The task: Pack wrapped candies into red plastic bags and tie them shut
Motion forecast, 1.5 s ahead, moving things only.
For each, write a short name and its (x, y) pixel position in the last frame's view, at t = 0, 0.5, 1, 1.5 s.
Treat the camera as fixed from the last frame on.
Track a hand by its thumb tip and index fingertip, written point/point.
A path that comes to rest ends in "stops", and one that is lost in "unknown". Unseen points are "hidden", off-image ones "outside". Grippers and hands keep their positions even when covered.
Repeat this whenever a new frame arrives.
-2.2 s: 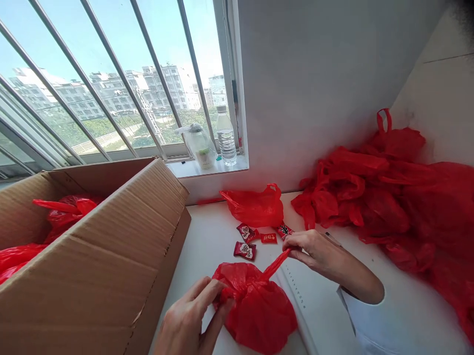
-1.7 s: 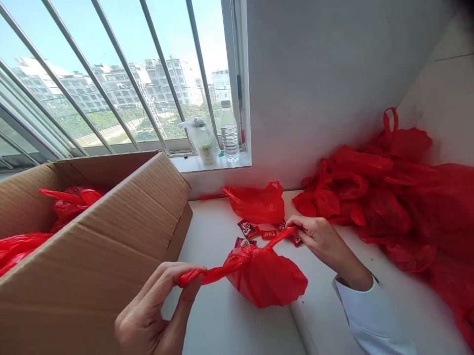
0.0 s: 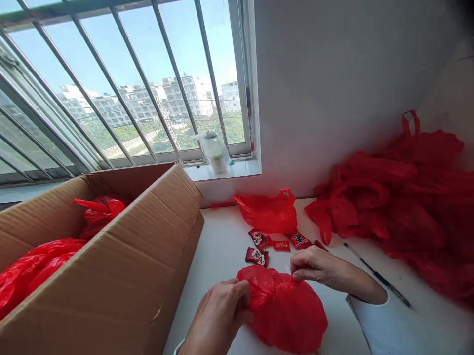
filled red plastic bag: (284, 309) (279, 311) (272, 302) (267, 316)
left hand: (241, 316)/(243, 318) (235, 326)/(236, 328) (229, 271)/(226, 279) (221, 302)/(214, 319)
right hand: (293, 276)/(297, 286) (293, 272)/(299, 280) (315, 246)/(310, 239) (301, 257)/(300, 257)

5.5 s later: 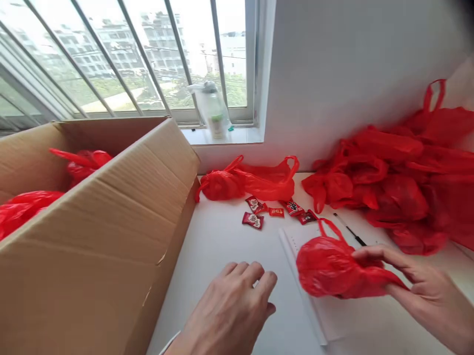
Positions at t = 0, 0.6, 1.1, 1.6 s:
red plastic bag of candies: (335, 268) (263, 268) (254, 264) (251, 257)
left hand: (263, 306)/(272, 298) (241, 273)/(249, 264) (236, 252)/(241, 260) (203, 252)/(215, 250)
right hand: (379, 276)/(358, 258) (262, 265)/(254, 255) (268, 254)/(272, 257) (294, 245)/(297, 249)

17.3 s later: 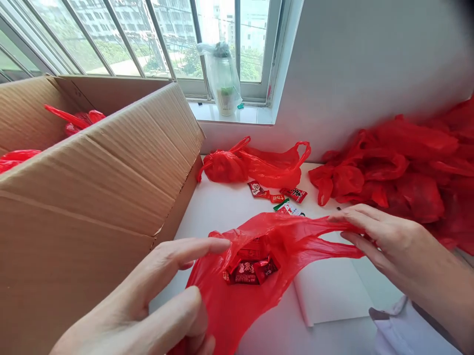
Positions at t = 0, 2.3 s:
red plastic bag of candies: (248, 271) (271, 267)
right hand: (347, 230)/(331, 223) (291, 238)/(274, 215)

